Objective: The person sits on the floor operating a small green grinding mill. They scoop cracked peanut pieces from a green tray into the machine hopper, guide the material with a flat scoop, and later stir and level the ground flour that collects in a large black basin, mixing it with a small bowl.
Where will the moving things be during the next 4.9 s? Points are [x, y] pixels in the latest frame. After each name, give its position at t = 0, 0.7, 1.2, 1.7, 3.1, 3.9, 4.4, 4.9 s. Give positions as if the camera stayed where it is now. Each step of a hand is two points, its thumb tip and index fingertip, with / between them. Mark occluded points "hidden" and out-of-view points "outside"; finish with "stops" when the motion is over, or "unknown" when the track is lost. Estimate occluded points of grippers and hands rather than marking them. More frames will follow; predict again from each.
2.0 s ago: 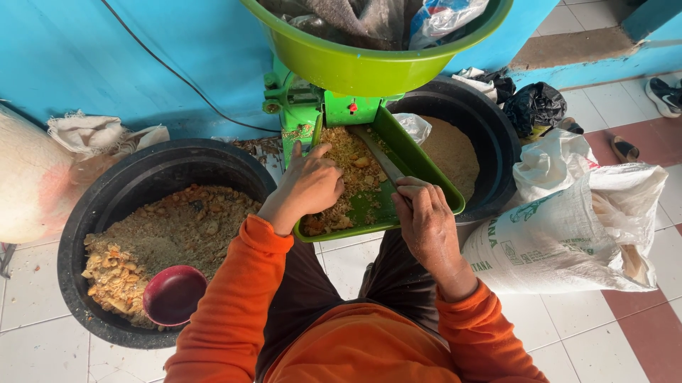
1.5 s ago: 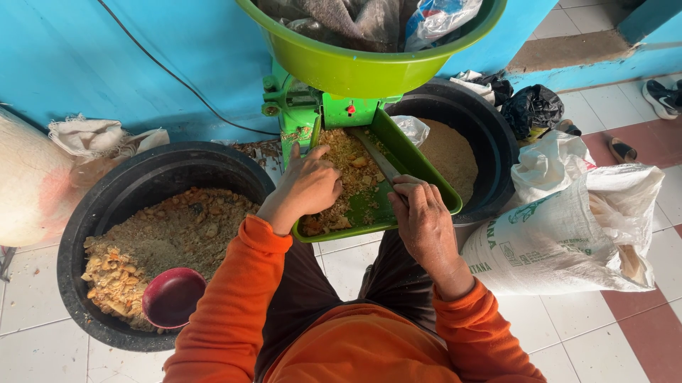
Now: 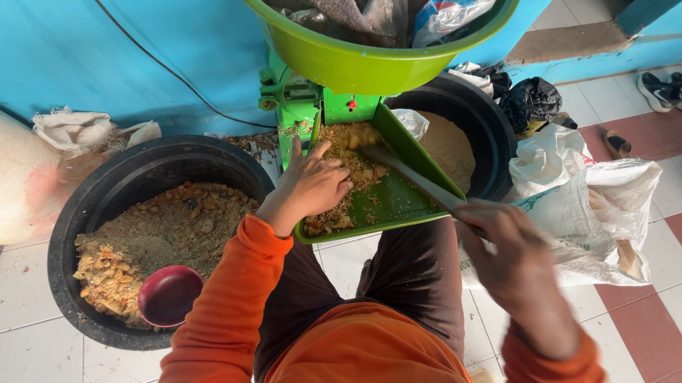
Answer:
long wooden spatula: [426, 185] [392, 160] [402, 160] [397, 179] [386, 167] stops
left hand: [347, 183]/[347, 172] [344, 185]/[342, 174] [343, 185]/[340, 177] [339, 181]/[333, 181] [340, 185]/[333, 182] [336, 187]/[329, 186] stops
right hand: [459, 226]/[469, 218] [403, 195]/[409, 187] [418, 191]/[423, 183] [426, 210]/[433, 205] [395, 199]/[398, 190] [412, 205]/[414, 197] [395, 198]/[397, 190] [398, 192]/[399, 184]

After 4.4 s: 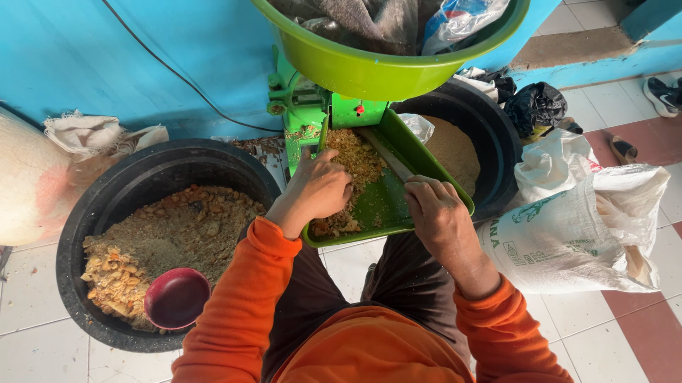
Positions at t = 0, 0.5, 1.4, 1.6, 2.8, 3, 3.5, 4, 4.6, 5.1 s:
long wooden spatula: [397, 166] [401, 165] [374, 185] [380, 191] [413, 160] [395, 134] [323, 91] [317, 92] [313, 94] [314, 109]
left hand: [347, 189]/[338, 189] [348, 188]/[340, 188] [339, 190]/[325, 201] [340, 189]/[325, 201] [409, 162]/[396, 147] [391, 143]/[380, 139] [334, 101]/[329, 90] [332, 104]/[331, 92] [332, 107]/[327, 107] [335, 122]/[330, 123]
right hand: [406, 197]/[408, 188] [409, 191]/[411, 183] [401, 226]/[405, 216] [409, 233]/[414, 223] [431, 189]/[453, 173] [448, 182]/[454, 159] [328, 175]/[318, 199] [343, 168]/[323, 169] [390, 198]/[368, 197] [399, 208]/[388, 188]

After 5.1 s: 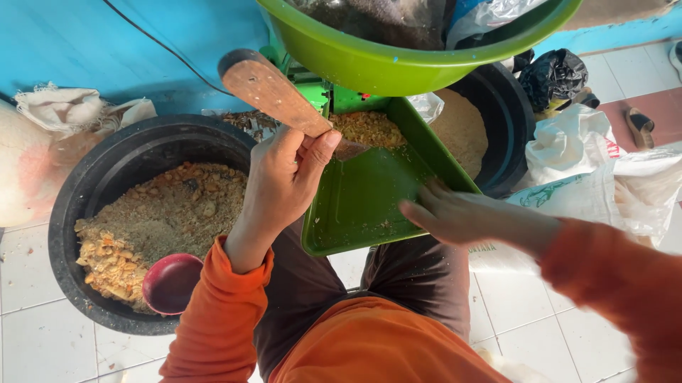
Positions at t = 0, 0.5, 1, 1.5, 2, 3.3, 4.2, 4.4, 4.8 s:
long wooden spatula: [307, 120] [323, 132] [431, 177] [421, 196] [428, 195] [491, 219] [467, 207] [455, 201] [411, 190]
left hand: [334, 139]/[327, 136] [345, 157]/[334, 152] [415, 180]/[399, 179] [359, 192]/[361, 174] [358, 209]/[351, 213] [371, 157]/[364, 158] [356, 168]/[352, 174] [352, 180]/[349, 185] [355, 195]/[351, 196]
right hand: [406, 219]/[394, 193] [388, 165]/[379, 153] [452, 205]/[514, 205] [452, 217]/[481, 212] [453, 225]/[474, 226] [534, 257]/[561, 264] [495, 229]/[517, 232] [480, 230]/[500, 234] [420, 221]/[439, 221]

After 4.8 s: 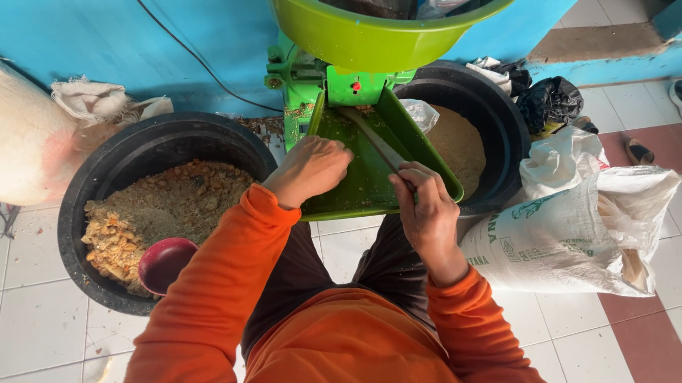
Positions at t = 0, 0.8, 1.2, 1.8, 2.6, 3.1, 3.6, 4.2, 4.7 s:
long wooden spatula: [383, 147] [394, 144] [375, 146] [388, 140] [368, 142] [378, 137] [385, 143] [382, 149] [373, 139]
right hand: [391, 178]/[407, 175] [403, 179]/[417, 176] [390, 183]/[404, 181] [407, 173]/[417, 169] [386, 174]/[396, 171] [389, 169]/[398, 166] [403, 175]/[411, 172] [407, 186]/[417, 183] [380, 170]/[386, 162]

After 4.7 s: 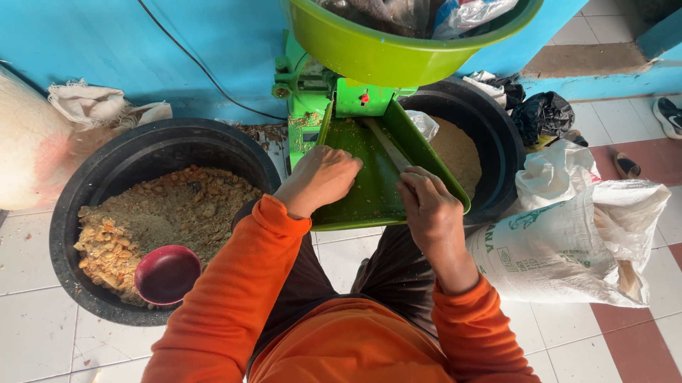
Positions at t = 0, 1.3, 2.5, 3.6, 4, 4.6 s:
long wooden spatula: [393, 152] [419, 163] [400, 138] hidden hidden hidden
small red and black bowl: [168, 274] [168, 274] [168, 274] [133, 232] [71, 173] [154, 188]
left hand: [345, 171]/[343, 174] [347, 173]/[343, 175] [353, 173]/[348, 171] [184, 253]/[187, 251] [130, 218]/[90, 226] [209, 230]/[202, 213]
right hand: [399, 183]/[406, 175] [461, 203]/[475, 201] [497, 174]/[487, 164] [189, 228]/[199, 204] [137, 192]/[113, 162] [217, 201]/[187, 190]

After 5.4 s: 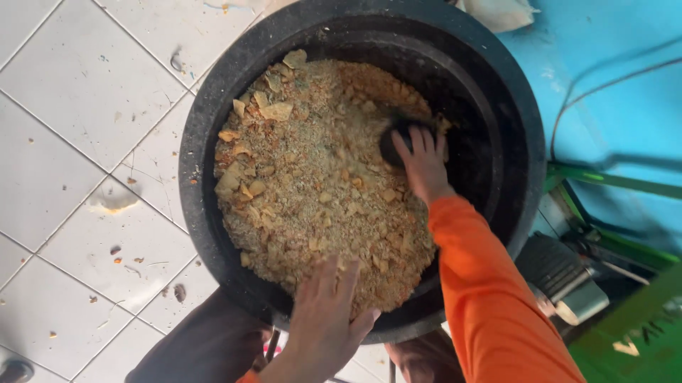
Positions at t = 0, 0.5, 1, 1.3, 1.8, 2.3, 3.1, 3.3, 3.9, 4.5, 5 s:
small red and black bowl: [405, 141] [428, 258] [428, 244] [386, 193] [413, 142] [414, 273] [425, 284] [385, 327] [441, 190] [387, 304] [422, 273]
large black basin of coarse crumbs: [362, 165] [362, 165] [362, 165] [362, 165] [362, 165] [362, 165] [371, 167] [378, 174] [367, 187] stops
left hand: [375, 311]/[354, 252] [367, 320]/[375, 275] [372, 324]/[378, 272] [366, 316]/[370, 273] [368, 318]/[371, 275] [330, 290]/[337, 252] [234, 213]/[188, 216] [249, 150]/[195, 117] [334, 288]/[301, 230] [348, 303]/[345, 251] [348, 298]/[343, 279]
right hand: [415, 171]/[395, 132] [426, 250]/[456, 214] [417, 241]/[453, 217] [386, 200]/[395, 158] [429, 164]/[404, 136] [420, 252]/[456, 224] [430, 277]/[459, 239] [384, 306]/[424, 276] [414, 190]/[436, 156] [376, 277]/[390, 249] [384, 204]/[406, 190]

